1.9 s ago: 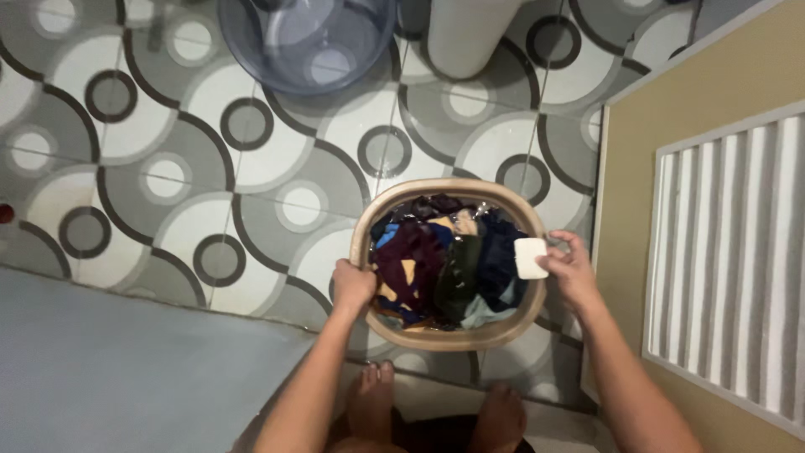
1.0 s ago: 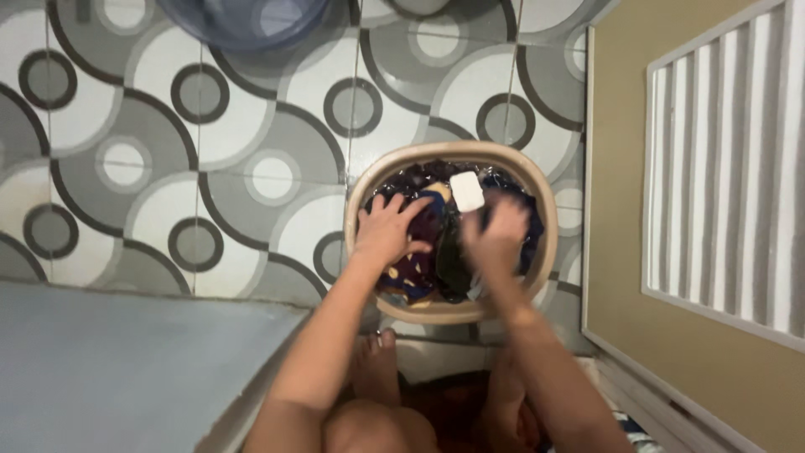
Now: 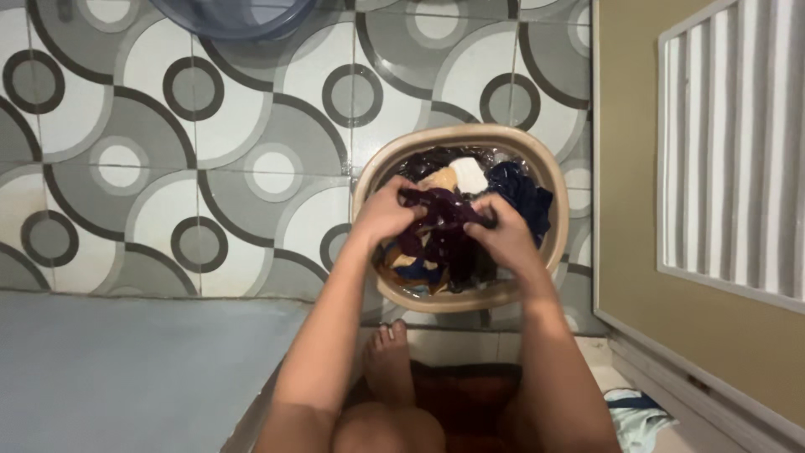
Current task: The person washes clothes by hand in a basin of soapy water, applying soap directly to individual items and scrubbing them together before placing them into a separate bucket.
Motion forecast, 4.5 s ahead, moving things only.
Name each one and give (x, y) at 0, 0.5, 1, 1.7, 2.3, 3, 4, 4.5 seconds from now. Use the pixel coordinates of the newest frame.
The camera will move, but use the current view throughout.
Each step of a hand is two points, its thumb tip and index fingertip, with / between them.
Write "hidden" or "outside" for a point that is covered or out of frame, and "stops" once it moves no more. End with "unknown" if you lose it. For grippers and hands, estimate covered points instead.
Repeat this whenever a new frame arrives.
white soap bar: (468, 175) (468, 175) (468, 175) (468, 175) (512, 204) hidden hidden (486, 206)
beige ribbed cloth: (438, 180) (438, 180) (438, 180) (438, 180) (438, 180) (435, 207) (427, 242) (427, 256)
maroon garment: (443, 220) (444, 203) (449, 249) (459, 189) (437, 262) stops
dark green garment: (484, 258) (484, 190) (543, 250) hidden hidden hidden hidden hidden
left hand: (420, 214)/(411, 191) (419, 231)/(412, 185) (424, 230)/(420, 200) (456, 249)/(451, 209) (458, 256)/(455, 187) (426, 190)/(408, 169) (416, 225)/(430, 230) (422, 223)/(441, 224)
right hand: (470, 231)/(479, 216) (480, 235)/(497, 186) (510, 227)/(524, 199) (472, 184)/(483, 166) (489, 196)/(493, 188) (504, 182)/(511, 164) (476, 187)/(471, 180) (474, 207)/(488, 189)

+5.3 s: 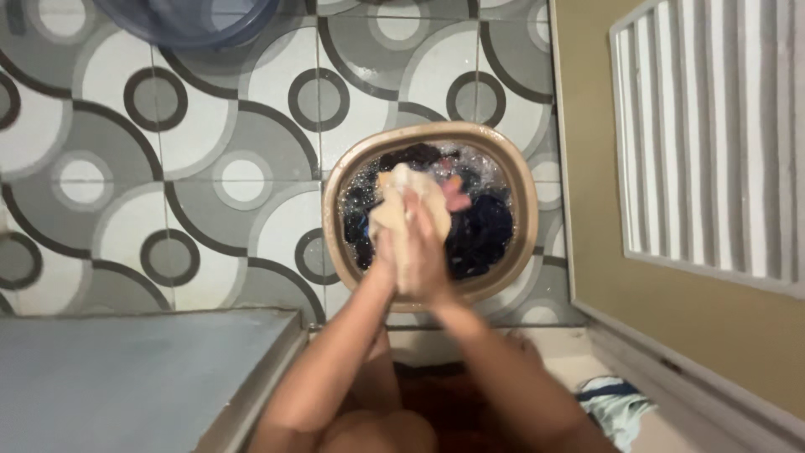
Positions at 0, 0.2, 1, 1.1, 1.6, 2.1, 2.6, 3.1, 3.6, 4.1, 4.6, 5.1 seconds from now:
white soap bar: (413, 191) (416, 190) (447, 220) (460, 189) (455, 203) (450, 221) (457, 212) (460, 216) stops
beige ribbed cloth: (405, 216) (405, 231) (425, 211) (422, 225) (423, 194) (406, 217) (387, 219) (409, 204) (407, 212) (403, 201) (423, 221) (441, 209)
left hand: (425, 202)/(438, 195) (430, 210)/(442, 201) (427, 196)/(432, 186) (434, 204)/(431, 190) (433, 186)/(433, 184) (426, 197)/(426, 191) (414, 206)/(417, 195) (367, 187)/(404, 175) (418, 190)/(430, 191) (396, 176)/(422, 180) (417, 203)/(435, 210) (411, 241)/(428, 224)
right hand: (444, 191)/(432, 173) (421, 211)/(425, 186) (450, 212)/(449, 198) (451, 186)/(447, 176) (441, 207)/(436, 190) (470, 183)/(446, 165) (452, 188)/(447, 169) (457, 175)/(457, 179) (407, 199)/(413, 204) (387, 230)/(397, 204) (426, 168)/(429, 182) (500, 139)/(475, 141)

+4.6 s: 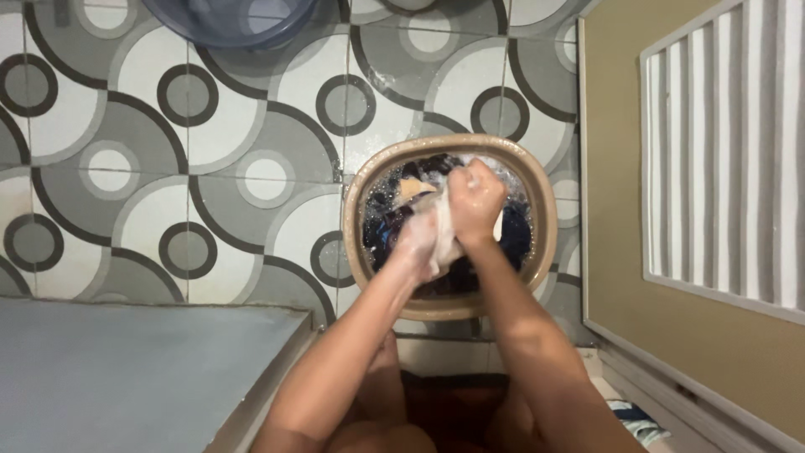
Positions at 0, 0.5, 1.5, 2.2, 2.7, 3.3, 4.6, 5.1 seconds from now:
beige ribbed cloth: (444, 226) (464, 216) (441, 212) (445, 221) (455, 230) (465, 211) (442, 202) (450, 205)
left hand: (438, 208)/(455, 216) (431, 246)/(448, 230) (438, 191)/(455, 196) (428, 186)/(450, 199) (446, 196)/(463, 203) (437, 249)/(448, 242) (430, 194)/(452, 196) (398, 171)/(448, 180)
right hand: (453, 174)/(454, 189) (531, 152)/(505, 152) (437, 192)/(444, 201) (454, 183)/(468, 185) (450, 193)/(452, 200) (521, 123)/(507, 144) (440, 217)/(445, 206) (494, 166)/(501, 163)

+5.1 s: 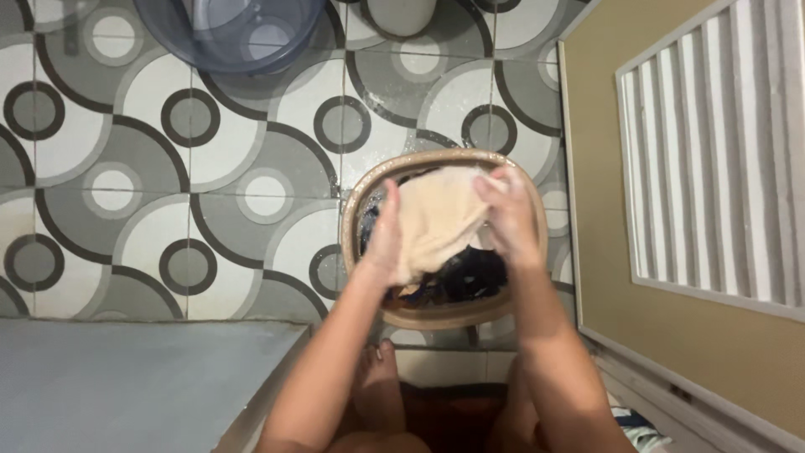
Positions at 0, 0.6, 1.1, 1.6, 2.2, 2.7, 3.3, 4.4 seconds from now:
beige ribbed cloth: (440, 219) (452, 241) (431, 225) (451, 215) (444, 235) (455, 213) (430, 231) (425, 210)
left hand: (389, 188)/(438, 195) (437, 216)/(455, 224) (388, 193)/(444, 193) (395, 187)/(441, 190) (438, 204)/(453, 213) (421, 242)/(442, 215) (423, 203)/(444, 213) (410, 228)/(411, 233)
right hand: (481, 180)/(487, 177) (469, 178)/(468, 177) (472, 234)/(468, 177) (495, 197)/(499, 176) (434, 203)/(440, 204) (506, 148)/(485, 157) (432, 202)/(442, 198) (444, 211)/(446, 216)

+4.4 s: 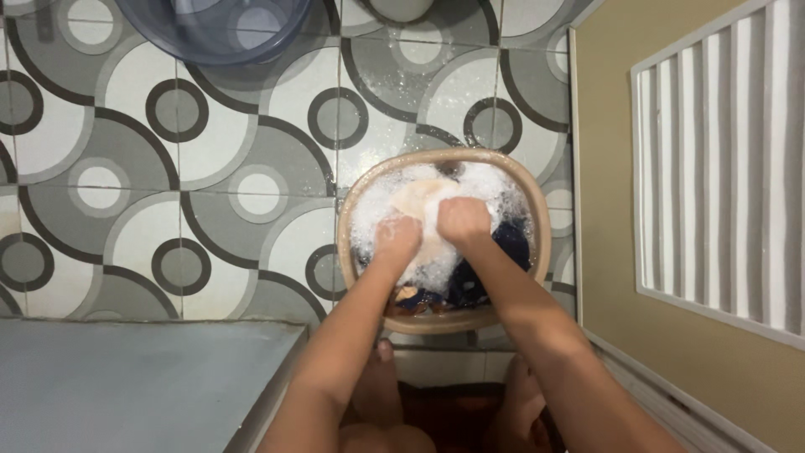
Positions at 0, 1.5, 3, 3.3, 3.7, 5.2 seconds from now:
beige ribbed cloth: (426, 211) (429, 223) (428, 233) (438, 225) (418, 245) (449, 213)
left hand: (411, 231)/(411, 235) (392, 192)/(411, 180) (411, 254)/(406, 234) (404, 203)/(414, 190) (421, 198)/(437, 210) (447, 228)/(429, 187)
right hand: (446, 213)/(448, 218) (478, 255)/(478, 224) (455, 243)/(453, 206) (485, 214)/(488, 188) (392, 268)/(394, 269) (478, 215)/(491, 180)

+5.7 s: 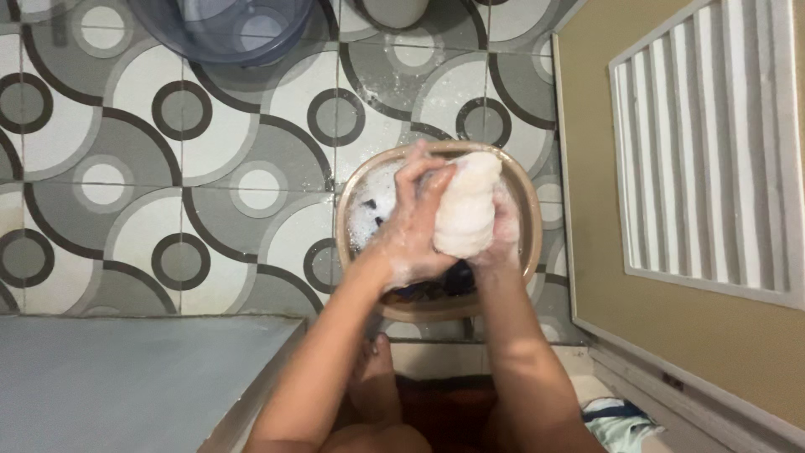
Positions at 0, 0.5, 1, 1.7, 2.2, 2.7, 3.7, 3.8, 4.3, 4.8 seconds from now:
beige ribbed cloth: (467, 205) (464, 211) (446, 200) (450, 204) (444, 217) (418, 167) hidden hidden (333, 20) hidden
translucent blue plastic basin: (220, 19) (220, 19) (220, 19) (220, 19) (220, 19) (220, 19) (214, 2) (211, 10) (321, 39) (418, 122)
left hand: (461, 258)/(454, 164) (446, 182)/(436, 161) (473, 196)/(488, 195) (471, 171)/(476, 178) (461, 172)/(464, 178) (392, 158)/(412, 141) (266, 56)/(258, 17) (258, 53)/(252, 27) (342, 129)/(332, 88) (578, 238)/(594, 227)
right hand: (498, 187)/(463, 160) (492, 201)/(474, 175) (426, 247)/(419, 222) (399, 255)/(383, 227) (400, 259)/(392, 248) (464, 142)/(462, 127) (453, 200)/(444, 187) (441, 217)/(432, 203) (545, 318)/(535, 316) (630, 416)/(669, 427)

